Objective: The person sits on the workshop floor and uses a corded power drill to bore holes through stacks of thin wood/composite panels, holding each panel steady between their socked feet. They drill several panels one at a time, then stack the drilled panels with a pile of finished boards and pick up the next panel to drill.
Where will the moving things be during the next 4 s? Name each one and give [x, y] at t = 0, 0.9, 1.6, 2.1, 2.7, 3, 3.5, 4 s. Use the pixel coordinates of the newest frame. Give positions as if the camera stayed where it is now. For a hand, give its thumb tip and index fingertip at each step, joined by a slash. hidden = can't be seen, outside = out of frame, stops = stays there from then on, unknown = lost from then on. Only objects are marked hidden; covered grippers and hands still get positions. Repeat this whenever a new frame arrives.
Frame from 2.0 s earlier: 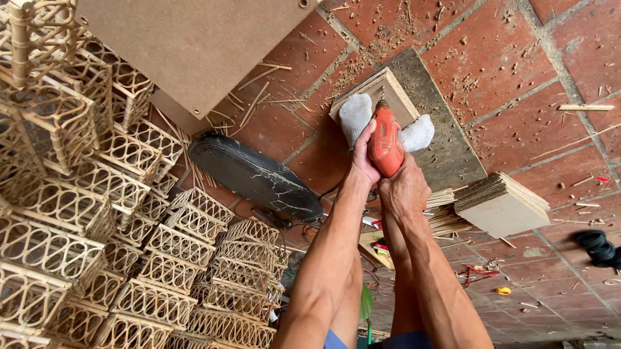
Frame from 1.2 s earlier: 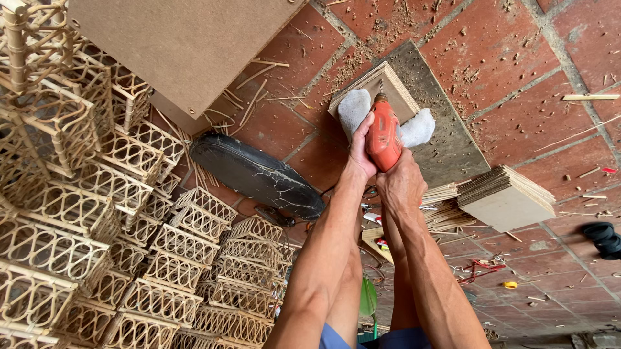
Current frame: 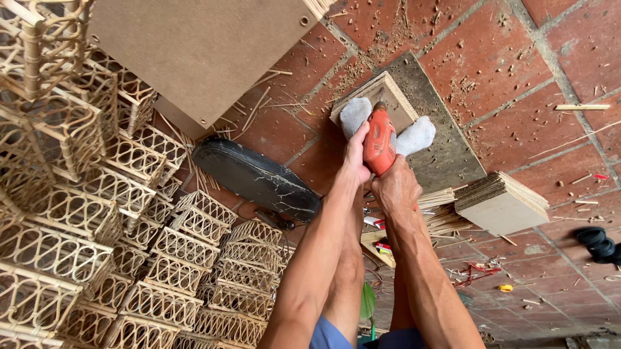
red corded power drill: [379, 142] [359, 117] [349, 110] [335, 113] [325, 110] [324, 109] [322, 107] [319, 106]
left hand: [371, 112]/[388, 117] [373, 128]/[346, 110] [363, 122]/[331, 106] [346, 126]/[318, 108] [337, 121]/[311, 101] [335, 121]/[309, 99] [331, 117]/[305, 97] [328, 116]/[303, 96]
right hand: [375, 177]/[395, 161] [356, 156]/[377, 144] [341, 151]/[370, 139] [331, 153]/[354, 140] [318, 144]/[342, 134] [317, 145]/[342, 135] [318, 143]/[342, 133] [320, 140]/[340, 130]

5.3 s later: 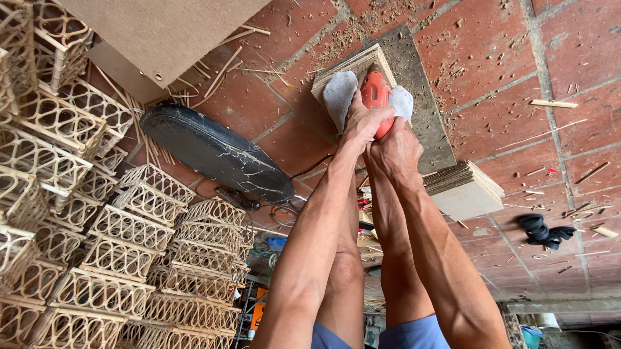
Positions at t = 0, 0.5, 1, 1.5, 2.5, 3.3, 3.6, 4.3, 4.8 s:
red corded power drill: [376, 97] [377, 89] [385, 82] [343, 164] [267, 198] [279, 201] [278, 200] [272, 200] [271, 197]
left hand: [399, 106]/[357, 84] [397, 94]/[370, 72] [402, 75]/[389, 59] [358, 178]/[340, 144] [262, 208]/[263, 194] [281, 210]/[282, 199] [279, 210]/[280, 197] [270, 214]/[271, 201] [269, 212]/[269, 197]
right hand: [369, 134]/[393, 124] [375, 122]/[395, 113] [397, 112]/[405, 101] [347, 206]/[370, 192] [289, 215]/[291, 201] [294, 220]/[298, 207] [292, 220]/[297, 205] [291, 220]/[296, 203] [290, 217]/[296, 200]

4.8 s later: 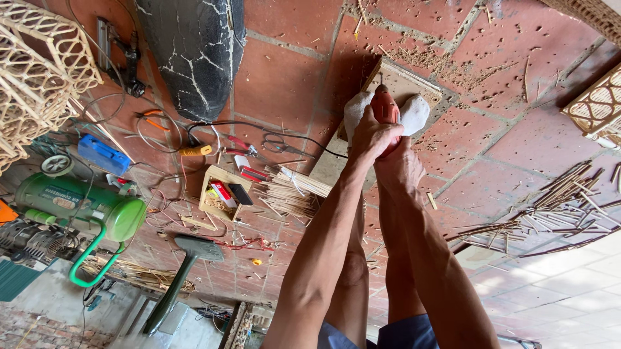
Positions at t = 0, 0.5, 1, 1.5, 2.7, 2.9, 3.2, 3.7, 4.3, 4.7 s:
red corded power drill: [385, 112] [381, 112] [383, 108] [385, 104] [386, 96] [386, 95] [386, 94] stops
left hand: [400, 131]/[375, 109] [404, 125]/[380, 97] [417, 115]/[383, 85] [422, 105]/[393, 74] [419, 90]/[389, 66] [419, 88]/[388, 66] [420, 85]/[389, 62] [421, 81]/[402, 67] [432, 65]/[412, 45] [443, 65]/[426, 51]
right hand: [377, 153]/[406, 140] [378, 146]/[403, 140] [387, 137]/[410, 133] [389, 129]/[414, 123] [385, 115]/[414, 109] [387, 114]/[415, 108] [386, 113]/[415, 105] [389, 112]/[417, 101] [403, 99]/[426, 86] [413, 107]/[432, 92]

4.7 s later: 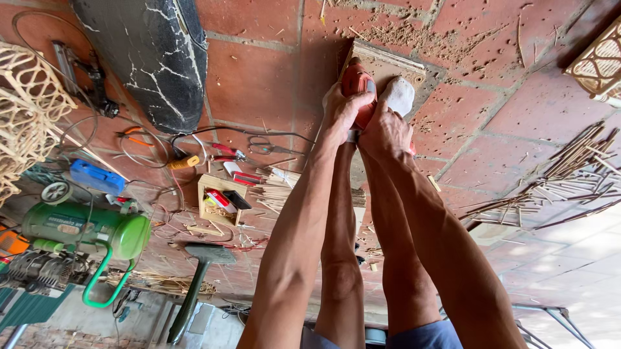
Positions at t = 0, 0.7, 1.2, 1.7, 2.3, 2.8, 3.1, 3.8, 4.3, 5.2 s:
red corded power drill: [359, 89] [391, 172] [353, 211] [327, 150] [314, 131] stops
stack of woven-faced panels: [379, 78] [379, 78] [379, 78] [379, 78] [341, 141] [309, 130] [309, 128] [267, 136] [247, 127] [242, 100]
left hand: [379, 87]/[363, 68] [516, 294]/[503, 229] [373, 187]/[379, 157] [377, 126]/[388, 104] [346, 142]/[352, 134] [316, 119]/[323, 115] [312, 123]/[321, 132] [276, 117]/[273, 130] [260, 116]/[265, 125] [265, 84]/[275, 92]
right hand: [364, 128]/[383, 108] [502, 267]/[492, 230] [404, 256]/[415, 260] [355, 187]/[357, 197] [340, 162]/[340, 158] [294, 144]/[305, 151] [292, 155]/[293, 162] [249, 157]/[250, 161] [227, 150]/[228, 155] [222, 128]/[223, 131]

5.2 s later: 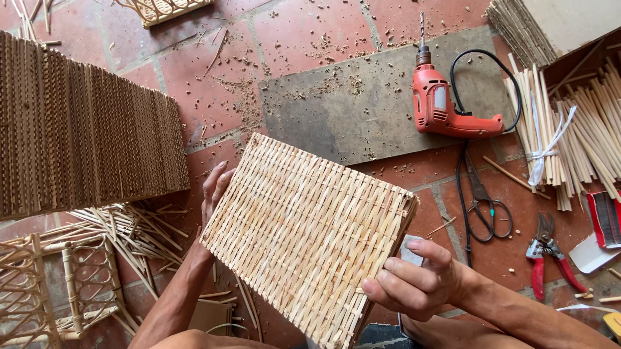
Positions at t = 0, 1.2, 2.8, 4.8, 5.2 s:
stack of woven-faced panels: [309, 238] [236, 171] outside hidden hidden
stack of woven-faced panels: [558, 21] hidden hidden outside outside
left hand: [258, 201]/[243, 176] [133, 212]/[58, 191] outside outside outside
right hand: [373, 283]/[366, 281] [299, 167]/[291, 131] outside outside outside

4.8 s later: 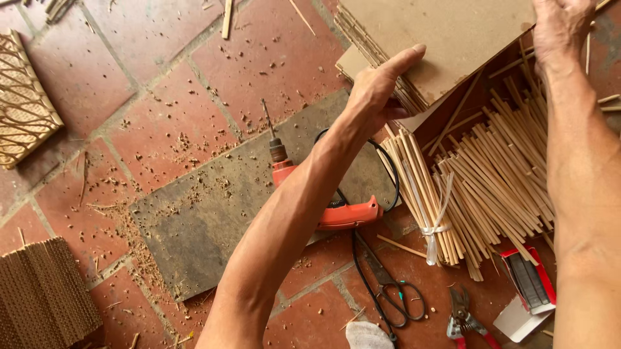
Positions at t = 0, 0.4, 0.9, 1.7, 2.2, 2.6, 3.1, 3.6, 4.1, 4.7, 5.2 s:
stack of woven-faced panels: [437, 41] [402, 61] [171, 258] [123, 280] [114, 293] [133, 275] [118, 274] [49, 294] outside outside outside
left hand: [412, 56]/[407, 74] [324, 108]/[327, 89] [147, 294]/[145, 274] [86, 322]/[28, 303] [85, 329]/[74, 312] [91, 321]/[53, 293] [78, 326]/[34, 294] [66, 321]/[68, 290] outside [50, 322]/outside outside
right hand: outside [507, 45]/[504, 16] [216, 264]/[206, 226] [169, 255]/[172, 248] [169, 292]/[158, 274] [188, 281]/[175, 261] [179, 277]/[168, 258] [40, 329]/[26, 296] outside outside outside

